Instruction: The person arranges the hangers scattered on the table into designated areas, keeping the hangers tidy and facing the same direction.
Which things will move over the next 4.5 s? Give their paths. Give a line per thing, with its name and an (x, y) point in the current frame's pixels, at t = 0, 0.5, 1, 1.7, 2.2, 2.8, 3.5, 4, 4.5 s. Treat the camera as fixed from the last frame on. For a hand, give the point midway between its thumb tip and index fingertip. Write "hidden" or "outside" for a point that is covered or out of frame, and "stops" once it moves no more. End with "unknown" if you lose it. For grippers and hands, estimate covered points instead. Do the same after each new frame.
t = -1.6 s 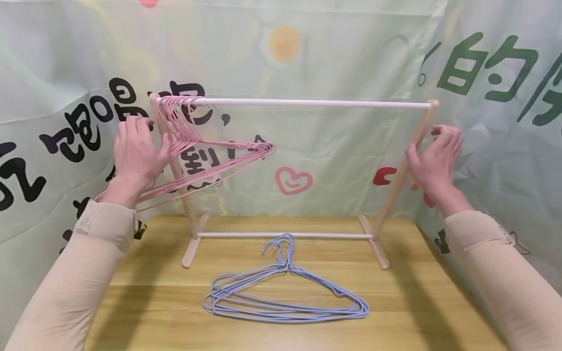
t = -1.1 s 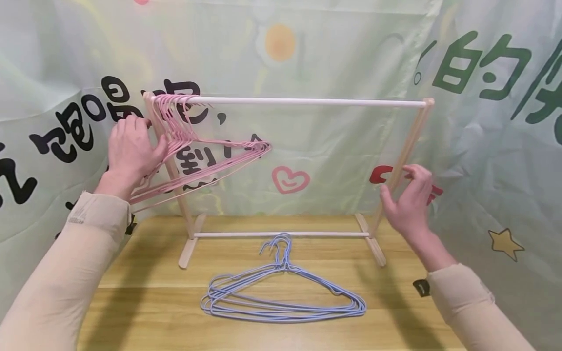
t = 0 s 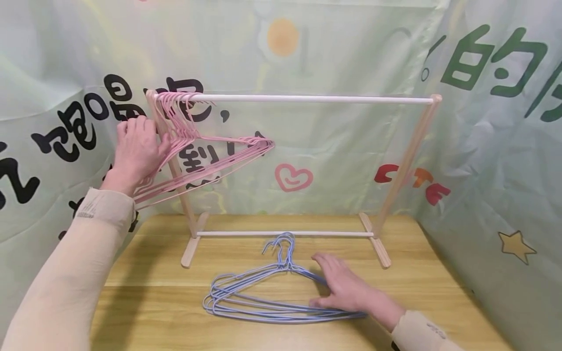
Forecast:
blue wire hanger: (287, 292) (287, 292) (289, 294) (291, 301) (292, 302) (295, 286) (317, 247) (345, 220) (375, 185)
right hand: (316, 280) (312, 291) (313, 290) (314, 303) (315, 304) (321, 291) (337, 260) (365, 234) (395, 200)

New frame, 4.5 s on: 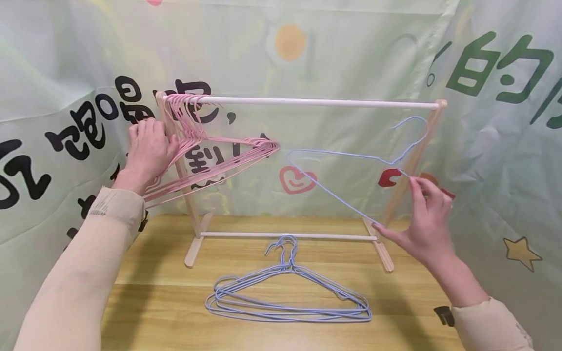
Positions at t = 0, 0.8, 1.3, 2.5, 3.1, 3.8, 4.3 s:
blue wire hanger: (379, 188) (417, 165) (415, 171) stops
right hand: (400, 203) (432, 174) (426, 182) (424, 186) (396, 200) (342, 257) (323, 291)

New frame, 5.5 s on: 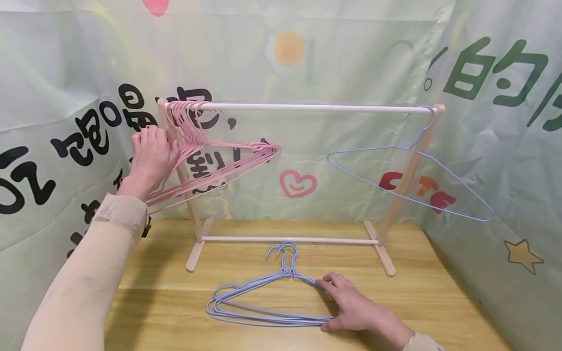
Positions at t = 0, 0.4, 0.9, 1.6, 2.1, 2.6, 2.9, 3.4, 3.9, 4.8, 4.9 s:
blue wire hanger: (292, 300) (292, 298) (292, 283) (316, 248) (344, 223) (380, 190) (395, 175) (403, 164) (406, 173) stops
right hand: (322, 306) (323, 303) (326, 292) (344, 265) (373, 245) (404, 213) (416, 195) (426, 184) (430, 189) (437, 190) (436, 190)

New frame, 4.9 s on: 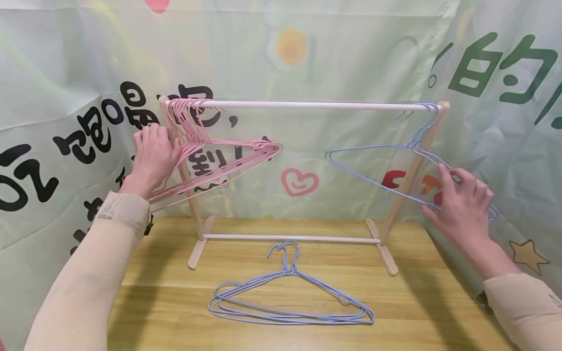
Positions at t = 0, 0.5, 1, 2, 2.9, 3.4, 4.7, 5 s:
blue wire hanger: (294, 298) (294, 298) (294, 298) (294, 298) (294, 298) (293, 299) (295, 279) (303, 264)
right hand: (440, 189) (440, 191) (420, 204) (342, 275) (328, 305) (328, 307) (336, 294) (342, 283)

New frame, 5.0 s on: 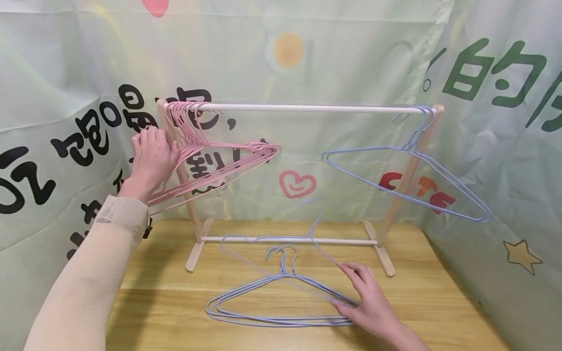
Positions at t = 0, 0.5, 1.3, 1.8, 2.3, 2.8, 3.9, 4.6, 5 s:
blue wire hanger: (301, 265) (317, 246) (358, 204) (379, 178) (395, 171) (401, 179) stops
right hand: (340, 284) (355, 271) (392, 230) (411, 202) (426, 192) (431, 196) (430, 202) (378, 239) (347, 268)

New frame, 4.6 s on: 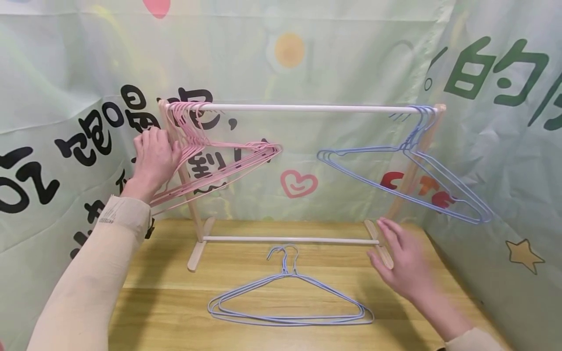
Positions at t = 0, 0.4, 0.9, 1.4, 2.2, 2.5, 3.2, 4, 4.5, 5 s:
blue wire hanger: (296, 298) (296, 298) (296, 298) (296, 299) (296, 300) (297, 295) (303, 274) (331, 233) (360, 205) (380, 181)
right hand: (380, 238) (348, 267) (333, 293) (330, 307) (332, 307) (333, 306) (339, 289) (365, 259) (390, 232) (411, 204)

